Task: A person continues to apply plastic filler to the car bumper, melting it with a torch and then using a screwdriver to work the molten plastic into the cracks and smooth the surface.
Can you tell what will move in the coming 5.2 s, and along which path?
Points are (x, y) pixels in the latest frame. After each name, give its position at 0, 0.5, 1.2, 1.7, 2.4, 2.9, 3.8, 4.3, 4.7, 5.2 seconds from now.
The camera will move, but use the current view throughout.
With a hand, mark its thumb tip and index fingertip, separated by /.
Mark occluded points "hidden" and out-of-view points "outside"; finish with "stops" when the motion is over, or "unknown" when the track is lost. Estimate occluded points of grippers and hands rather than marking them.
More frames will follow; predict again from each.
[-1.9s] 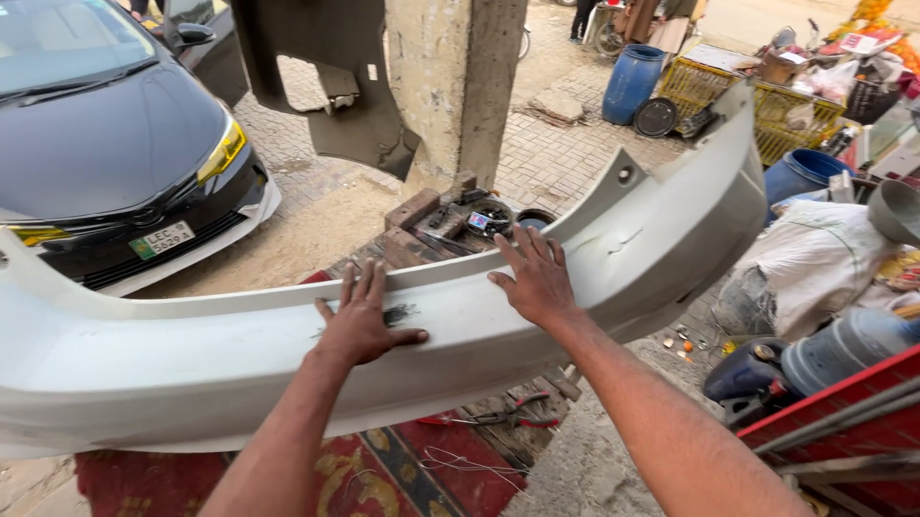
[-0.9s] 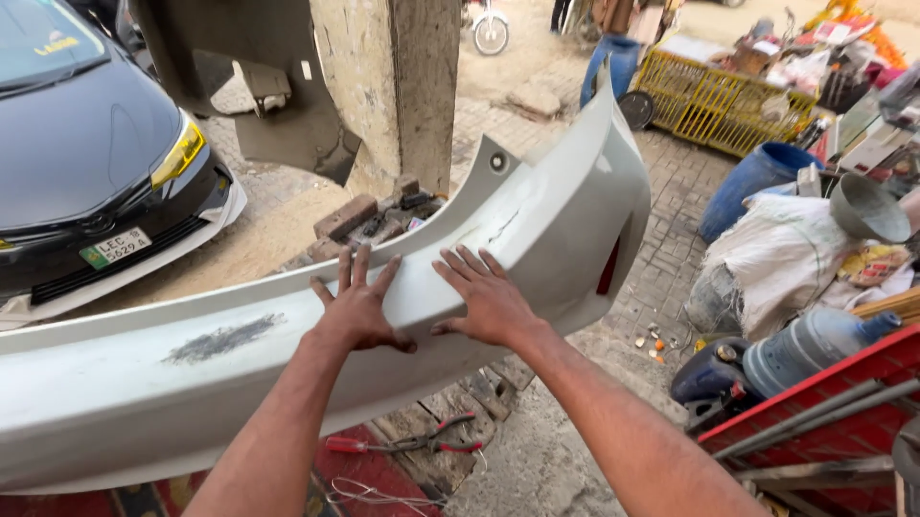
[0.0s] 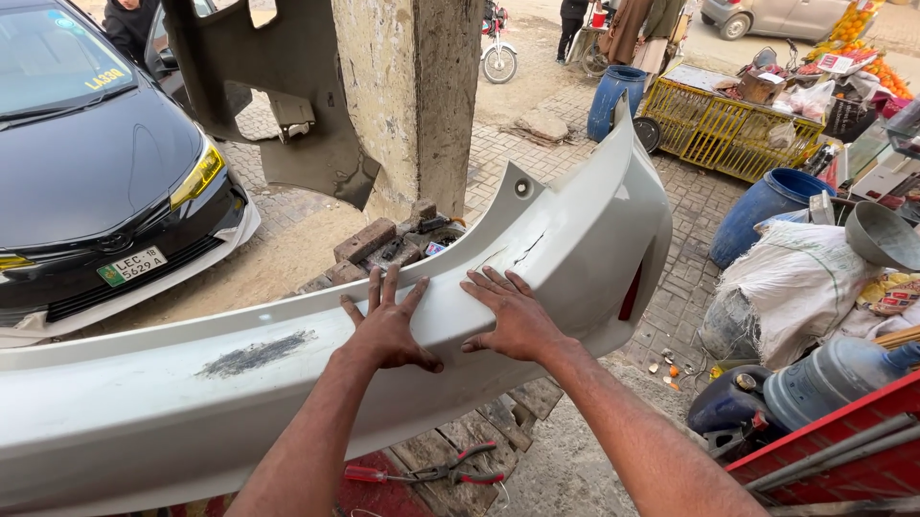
white car bumper: (328, 382) (327, 372) (337, 371) (338, 372) (332, 374) (329, 376) (324, 372) (325, 369) (328, 366) (339, 358)
right hand: (456, 352)/(462, 287) (484, 295)/(500, 263) (526, 276)/(537, 232) (510, 268)/(527, 232) (494, 281)/(511, 248) (485, 296)/(484, 272) (445, 344)/(453, 294) (497, 320)/(549, 273) (545, 248)/(589, 212) (614, 183)/(646, 168)

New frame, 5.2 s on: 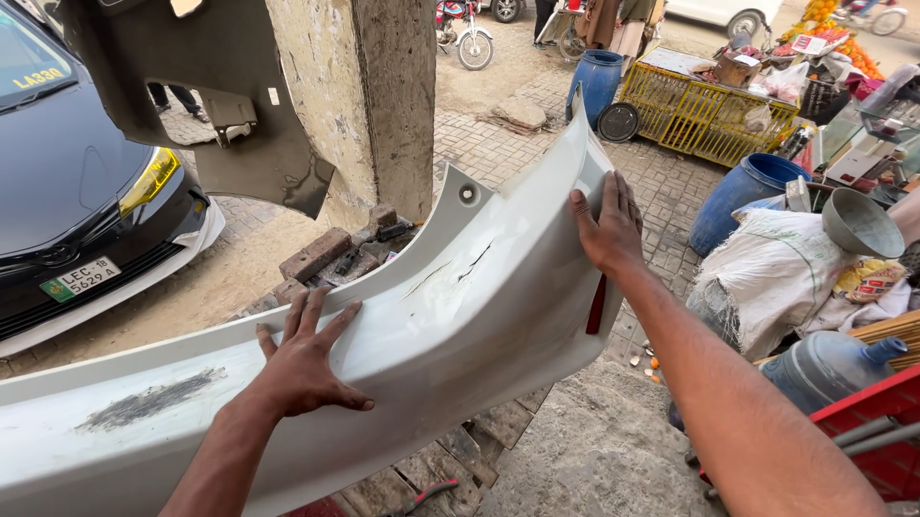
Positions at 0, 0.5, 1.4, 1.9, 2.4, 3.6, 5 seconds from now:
white car bumper: (252, 416) (269, 421) (263, 411) (236, 411) (222, 438) (201, 432) (210, 438)
left hand: (378, 409)/(359, 305) (376, 410)/(350, 305) (375, 399)/(351, 299) (384, 377)/(350, 299) (280, 423)/(225, 361) (80, 432)/(66, 403) (178, 437)/(162, 394)
right hand: (573, 193)/(611, 172) (572, 176)/(599, 156) (464, 254)/(474, 221) (395, 381)/(406, 285) (395, 397)/(409, 285) (397, 399)/(411, 282) (401, 408)/(415, 288)

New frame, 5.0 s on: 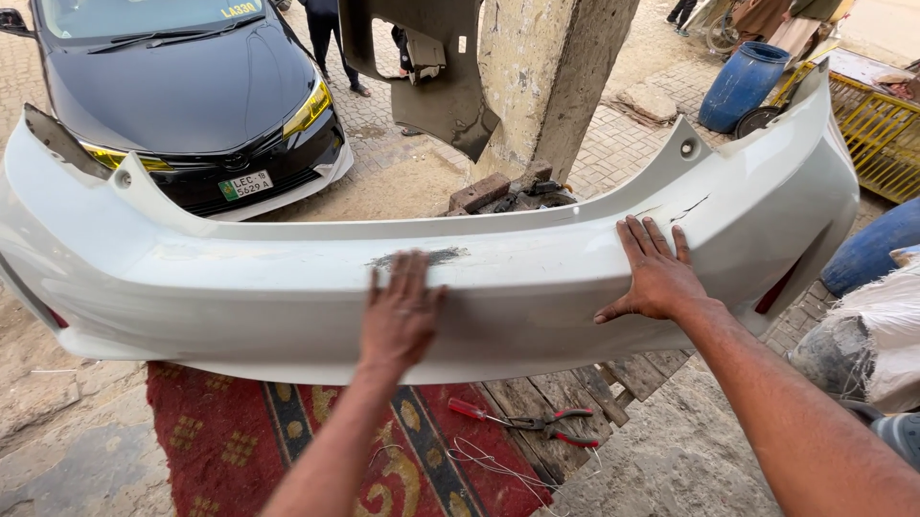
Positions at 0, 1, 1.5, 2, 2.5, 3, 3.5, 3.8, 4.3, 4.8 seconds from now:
white car bumper: (446, 302) (442, 304) (445, 305) (461, 306) (460, 301) (461, 305) (455, 305) (464, 301) stops
left hand: (447, 287)/(426, 257) (314, 248)/(274, 245) (498, 272)/(461, 249) (462, 280)/(432, 254) (504, 295)/(472, 260) (495, 292)/(460, 260) (494, 280)/(457, 252) (565, 300)/(537, 262) (375, 260)/(343, 241) (450, 268)/(410, 249)

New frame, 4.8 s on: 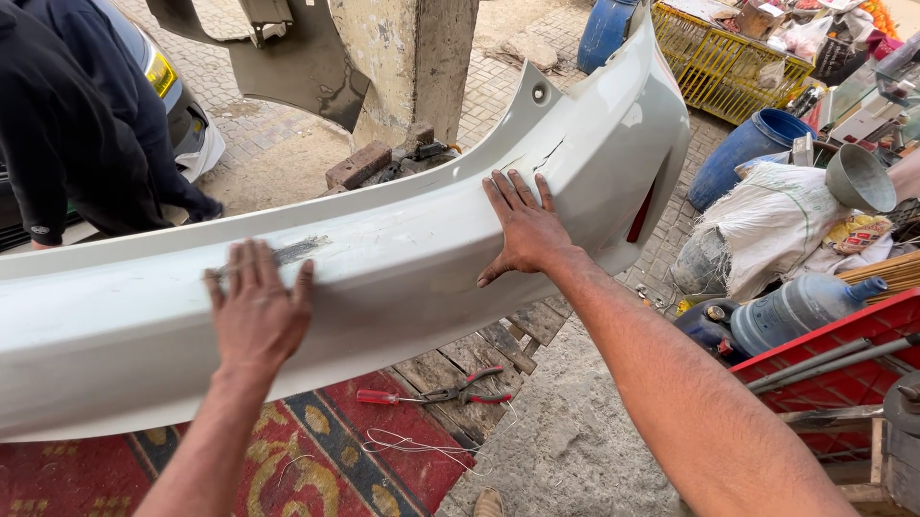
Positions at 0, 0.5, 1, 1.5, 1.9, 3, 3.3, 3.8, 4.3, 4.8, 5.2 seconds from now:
white car bumper: (342, 290) (342, 290) (336, 294) (329, 293) (319, 290) (334, 289) (337, 286) stops
left hand: (311, 260)/(265, 245) (248, 266)/(211, 255) (367, 270)/(329, 241) (234, 260)/(198, 252) (232, 257)/(199, 251) (382, 263)/(349, 234) (404, 270)/(379, 234) (347, 261)/(312, 239) (340, 257)/(318, 233) (441, 272)/(408, 232) (366, 263)/(335, 235)

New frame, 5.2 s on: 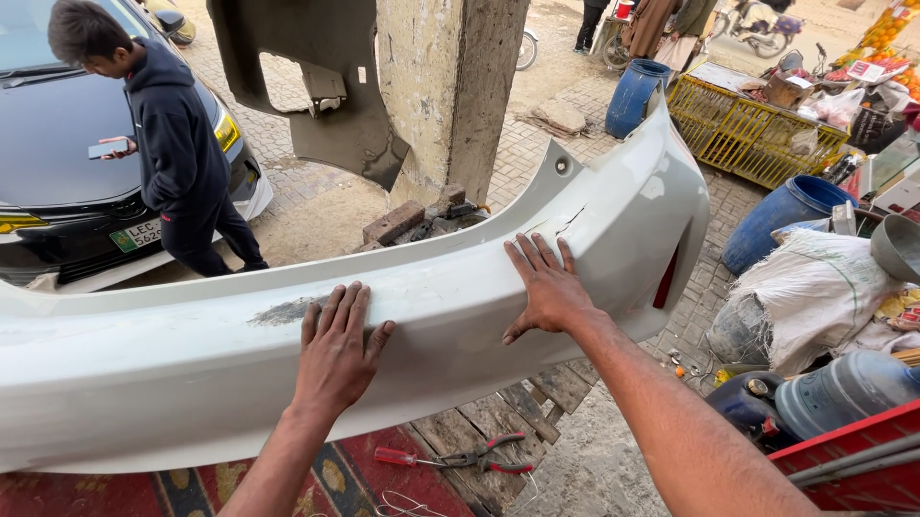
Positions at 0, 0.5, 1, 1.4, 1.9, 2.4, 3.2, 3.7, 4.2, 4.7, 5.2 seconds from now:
white car bumper: (371, 342) (368, 343) (368, 344) (367, 346) (368, 348) (372, 344) (391, 337) (379, 336) (374, 339) (362, 347) (357, 341)
left hand: (393, 322)/(367, 293) (405, 308)/(374, 287) (413, 315)/(378, 288) (413, 315)/(380, 287) (414, 317)/(381, 288) (412, 310)/(379, 285) (399, 304)/(371, 273) (407, 294)/(371, 277) (413, 300)/(379, 280) (407, 313)/(377, 286) (406, 310)/(376, 283)
right hand: (498, 348)/(507, 246) (498, 348)/(507, 248) (496, 346)/(508, 249) (434, 347)/(445, 280) (455, 321)/(477, 271) (585, 259)/(599, 216) (585, 240)/(591, 201) (503, 296)/(517, 249) (476, 294)/(500, 252) (472, 322)/(497, 260) (486, 323)/(525, 250)

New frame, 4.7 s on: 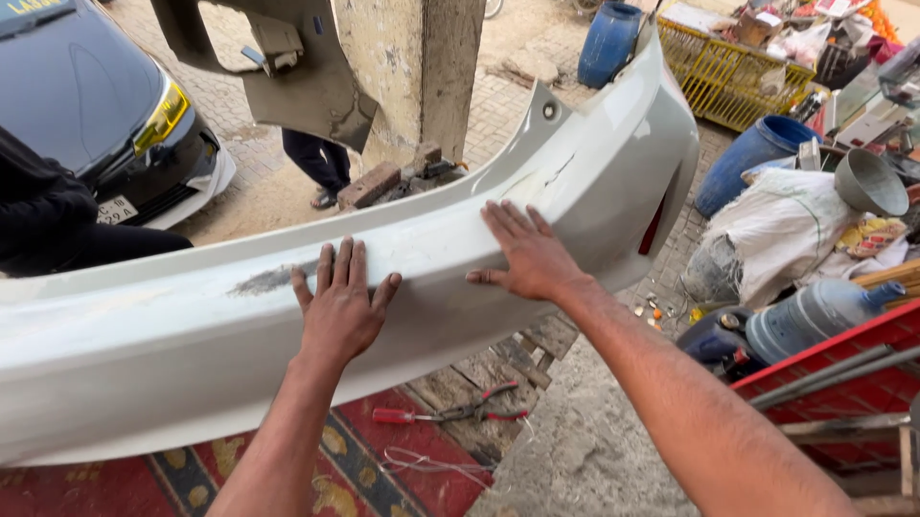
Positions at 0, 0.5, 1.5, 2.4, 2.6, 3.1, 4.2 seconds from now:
right hand: (462, 276)/(483, 212) (476, 276)/(510, 200) (489, 288)/(497, 206) (471, 282)/(500, 212) (489, 277)/(523, 202) (502, 269)/(532, 202) (480, 259)/(517, 207)

